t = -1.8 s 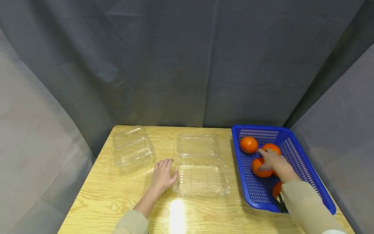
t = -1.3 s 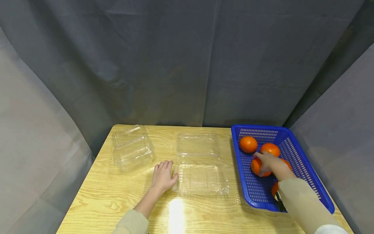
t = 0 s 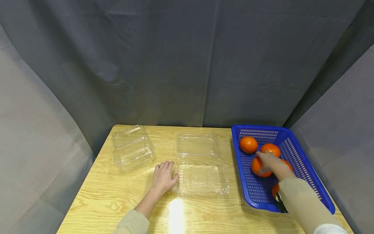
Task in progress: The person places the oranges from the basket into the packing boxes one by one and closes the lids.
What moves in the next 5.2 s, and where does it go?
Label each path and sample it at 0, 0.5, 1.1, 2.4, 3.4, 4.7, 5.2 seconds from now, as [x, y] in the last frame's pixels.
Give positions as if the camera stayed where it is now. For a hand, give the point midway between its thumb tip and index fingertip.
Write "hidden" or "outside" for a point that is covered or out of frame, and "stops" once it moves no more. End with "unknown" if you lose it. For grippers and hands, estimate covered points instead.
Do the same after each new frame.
orange: [261, 166] [256, 159] [253, 143] [212, 155] [191, 166] [186, 167] [186, 167]
right hand: [261, 164] [258, 155] [256, 141] [216, 153] [196, 163] [193, 165] [193, 165]

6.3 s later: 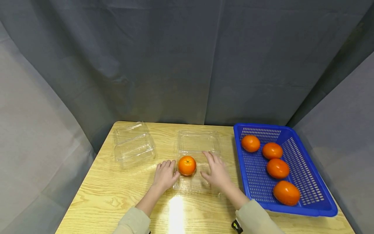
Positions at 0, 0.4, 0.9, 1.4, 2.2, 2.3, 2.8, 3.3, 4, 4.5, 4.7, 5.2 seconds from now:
orange: [286, 193] [286, 193] [286, 193] [286, 193] [286, 193] [286, 193] [284, 193] [283, 192] [282, 192] [281, 189] [280, 185] [272, 172]
right hand: [207, 160] [222, 157] [245, 155] [267, 158] [291, 177] [292, 180] [287, 184] [284, 184] [284, 185] [283, 182] [283, 178] [276, 169]

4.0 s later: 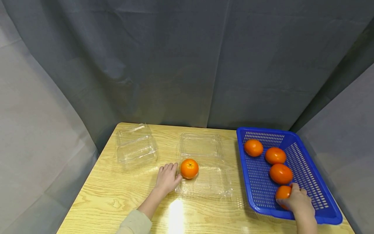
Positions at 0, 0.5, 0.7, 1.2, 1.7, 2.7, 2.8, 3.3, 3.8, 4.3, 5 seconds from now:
orange: [286, 197] [285, 194] [284, 190] [276, 177] [256, 169] [211, 176] [208, 177] [203, 180] [202, 182] stops
right hand: [287, 190] [287, 187] [287, 183] [279, 174] [259, 167] [214, 174] [211, 175] [206, 177] [204, 178] [205, 178] [211, 173]

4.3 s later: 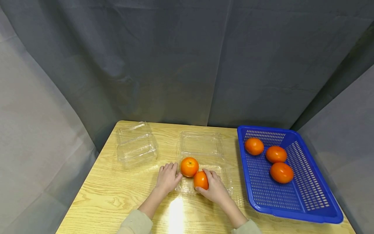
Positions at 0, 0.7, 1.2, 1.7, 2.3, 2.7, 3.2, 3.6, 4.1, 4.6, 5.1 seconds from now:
orange: [282, 173] [282, 173] [282, 173] [282, 173] [282, 173] [280, 172] [280, 171] [280, 172] [278, 173] [278, 171] [274, 164]
right hand: [205, 177] [211, 172] [238, 159] [268, 156] [285, 161] [284, 166] [282, 169] [282, 169] [281, 170] [282, 169] [278, 162]

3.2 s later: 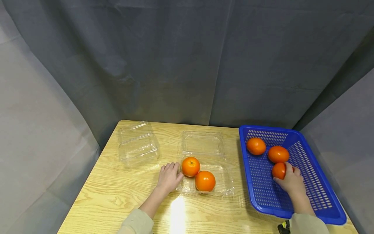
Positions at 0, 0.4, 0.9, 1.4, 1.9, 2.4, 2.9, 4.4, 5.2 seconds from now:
orange: [282, 172] [282, 173] [281, 173] [280, 172] [276, 165] [262, 156] [243, 154] [218, 167] [217, 168]
right hand: [284, 169] [284, 169] [283, 170] [284, 169] [280, 162] [265, 154] [246, 153] [221, 164] [220, 166]

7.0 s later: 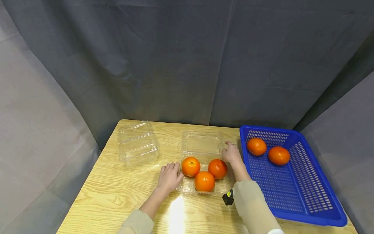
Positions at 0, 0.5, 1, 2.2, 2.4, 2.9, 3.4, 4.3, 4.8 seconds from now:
clear plastic clamshell box: [205, 162] [205, 162] [205, 162] [205, 158] [205, 158] [205, 161] [206, 164] [206, 170] [205, 170]
left hand: [186, 169] [186, 170] [186, 169] [186, 169] [186, 170] [186, 170] [186, 169] [182, 162] [185, 162]
right hand: [230, 145] [230, 147] [230, 147] [236, 125] [237, 127] [240, 133] [241, 140] [241, 157] [241, 164]

